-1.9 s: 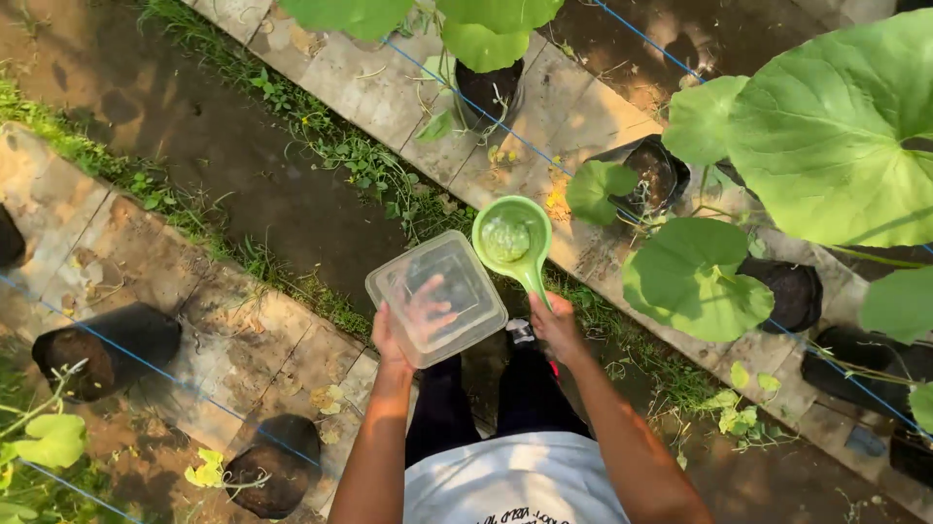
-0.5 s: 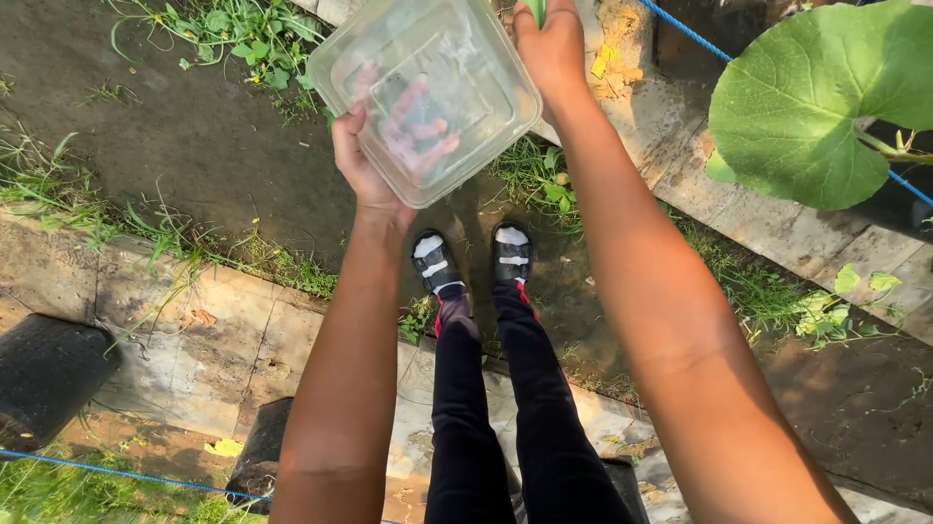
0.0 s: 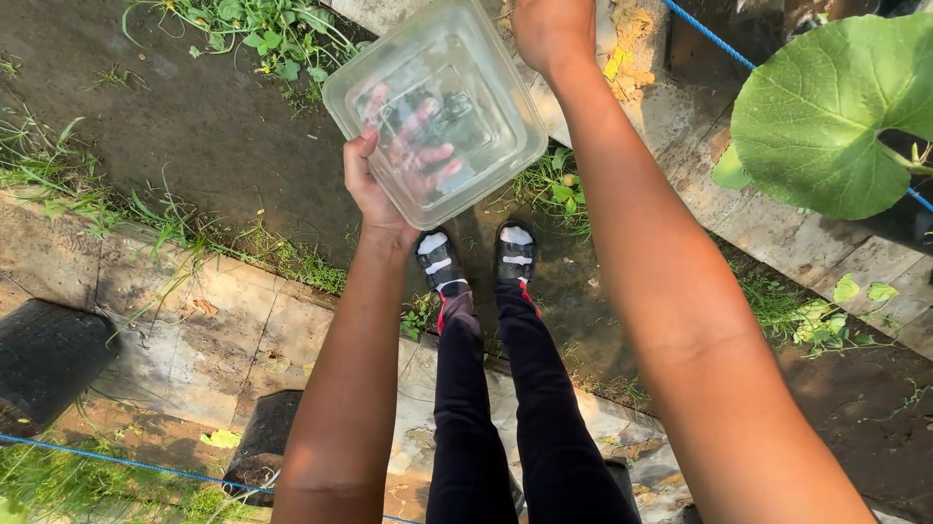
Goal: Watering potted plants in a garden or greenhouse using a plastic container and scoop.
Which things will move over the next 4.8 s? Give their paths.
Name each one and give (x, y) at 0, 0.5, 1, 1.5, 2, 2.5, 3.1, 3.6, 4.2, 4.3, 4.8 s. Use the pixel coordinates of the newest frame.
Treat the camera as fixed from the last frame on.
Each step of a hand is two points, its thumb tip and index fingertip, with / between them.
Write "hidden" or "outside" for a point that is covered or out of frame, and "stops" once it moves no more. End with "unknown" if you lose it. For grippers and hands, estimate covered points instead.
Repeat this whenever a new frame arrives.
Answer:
clear plastic container: (434, 112) (414, 123) (439, 194) (467, 333) (451, 473) outside outside outside outside outside hidden
green plastic scoop: (557, 24) (562, 37) (566, 50) (549, 170) (577, 306) (486, 472) outside outside outside hidden hidden
left hand: (366, 131)/(383, 85) (344, 150)/(364, 102) (366, 208)/(389, 155) (394, 345)/(414, 286) outside/(365, 414) outside unknown

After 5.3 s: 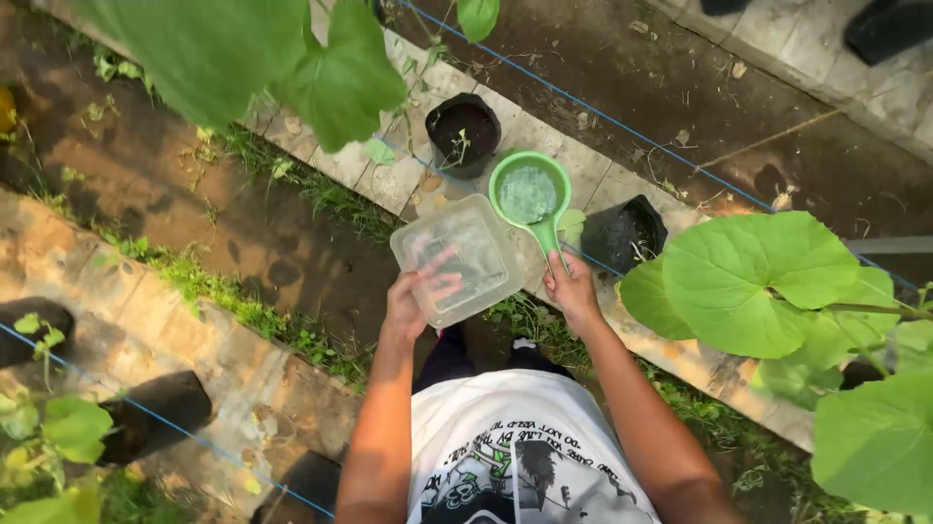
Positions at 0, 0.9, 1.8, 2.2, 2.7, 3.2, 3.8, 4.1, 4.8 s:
clear plastic container: (455, 261) (473, 190) (464, 201) (455, 203) (443, 225) (388, 277) (290, 330) (207, 337) (45, 309)
green plastic scoop: (531, 195) (525, 142) (505, 125) (511, 119) (523, 189) (455, 212) (339, 246) (266, 252) (164, 249)
left hand: (420, 270)/(429, 233) (450, 183)/(460, 172) (441, 191)/(452, 184) (428, 189)/(447, 181) (400, 187)/(445, 197) (330, 244)/(378, 258) (210, 317)/(265, 319) (123, 320)/(185, 321) outside/(39, 292)
right hand: (556, 250)/(551, 268) (530, 182)/(531, 190) (505, 168)/(508, 157) (514, 179)/(520, 167) (526, 242)/(519, 251) (490, 272)/(486, 283) (398, 286)/(401, 295) (328, 290)/(335, 297) (218, 291)/(224, 300)

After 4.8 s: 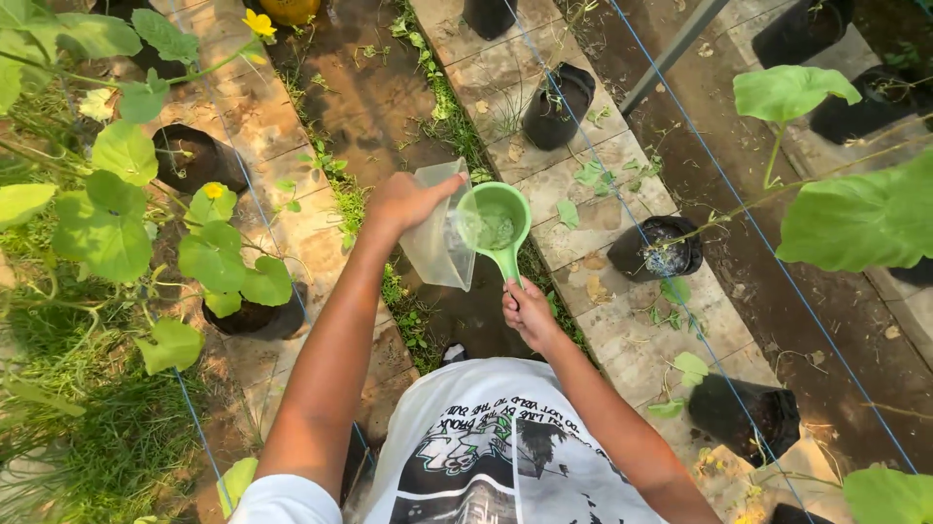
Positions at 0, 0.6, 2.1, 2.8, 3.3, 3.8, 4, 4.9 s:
clear plastic container: (439, 227) (460, 195) (542, 109) (537, 126) (534, 114) (535, 101) (536, 97) (369, 28)
green plastic scoop: (494, 223) (479, 230) (630, 98) (586, 121) (583, 109) (615, 96) (617, 104) outside
left hand: (462, 182)/(427, 208) (489, 200)/(454, 162) (533, 107)/(514, 98) (528, 126)/(513, 123) (525, 113)/(511, 115) (523, 101)/(511, 103) (521, 97)/(508, 97) (320, 41)/(343, 29)
right hand: (510, 279)/(506, 289) (494, 274)/(492, 285) (619, 138)/(615, 145) (580, 138)/(580, 138) (579, 134)/(582, 131) (596, 140)/(601, 135) (598, 141)/(598, 144) (485, 27)/(492, 40)

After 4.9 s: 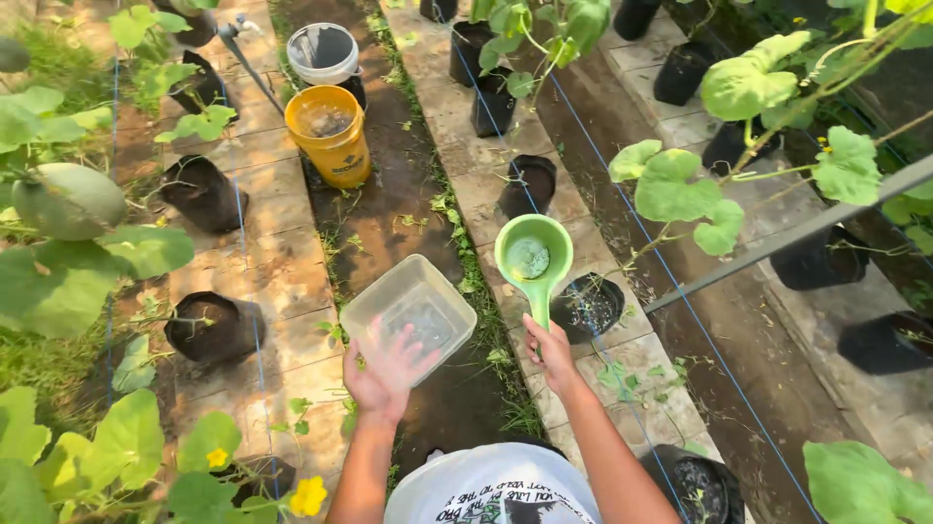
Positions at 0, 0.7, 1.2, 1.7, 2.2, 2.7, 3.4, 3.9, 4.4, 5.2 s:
clear plastic container: (408, 320) (370, 223) (323, 132) (271, 102) (268, 89) (280, 85) (272, 97) (273, 99) (302, 94) (315, 133)
green plastic scoop: (534, 258) (411, 170) (361, 85) (323, 51) (343, 58) (335, 87) (330, 121) (319, 105) (356, 83) (364, 95)
left hand: (354, 341)/(381, 313) (307, 229)/(353, 210) (286, 140)/(305, 130) (248, 98)/(248, 100) (252, 82)/(244, 95) (275, 82)/(255, 87) (280, 100)/(250, 95) (277, 100)/(251, 97) (316, 98)/(288, 92) (318, 132)/(302, 132)
right hand: (527, 318)/(532, 329) (427, 222)/(431, 229) (381, 122)/(385, 136) (340, 73)/(336, 84) (347, 80)/(347, 84) (344, 94)/(349, 99) (340, 128)/(343, 134) (331, 113)/(333, 118) (358, 91)/(360, 98) (368, 101)/(370, 106)

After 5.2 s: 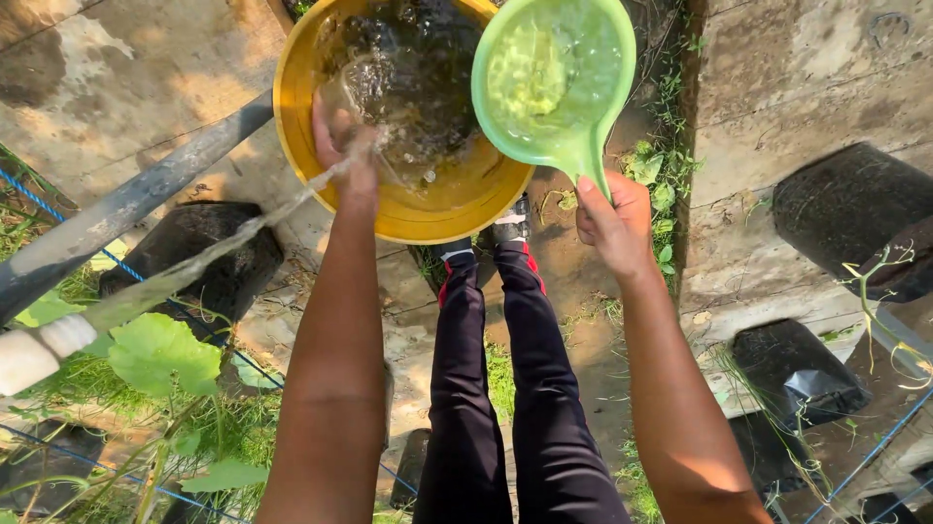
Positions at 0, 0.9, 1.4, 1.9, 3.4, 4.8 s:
clear plastic container: (357, 109) (403, 185) (414, 315) outside outside (741, 380)
green plastic scoop: (554, 80) (610, 155) (796, 414) outside outside (793, 375)
left hand: (376, 131)/(313, 95) (326, 192)/(355, 165) (308, 346)/(370, 281) unknown
right hand: (585, 180)/(590, 208) (633, 263)/(630, 291) outside outside outside (755, 411)/(742, 408)

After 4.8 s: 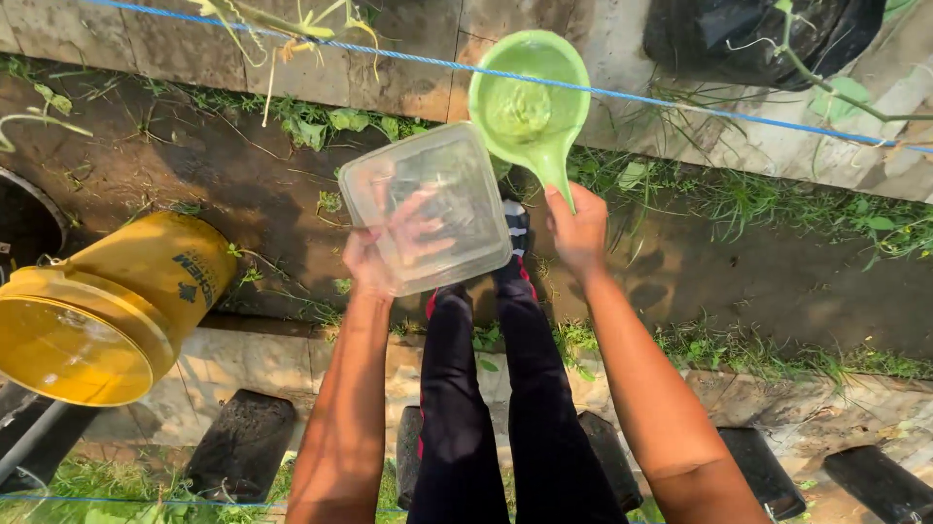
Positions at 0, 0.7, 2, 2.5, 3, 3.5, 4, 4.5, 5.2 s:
clear plastic container: (424, 208) (416, 135) (429, 168) (451, 257) (436, 367) outside outside outside outside
green plastic scoop: (529, 102) (495, 29) (518, 21) (531, 161) (532, 250) (493, 427) outside outside outside
left hand: (371, 228)/(394, 176) (363, 159)/(375, 96) (375, 188)/(393, 133) (396, 264)/(422, 214) (360, 393)/(390, 300) outside/(293, 472) outside outside outside
right hand: (550, 187)/(542, 198) (486, 40)/(497, 39) (516, 54)/(522, 40) (553, 235)/(538, 233) (573, 335)/(552, 335) (568, 502)/(549, 497) outside outside outside

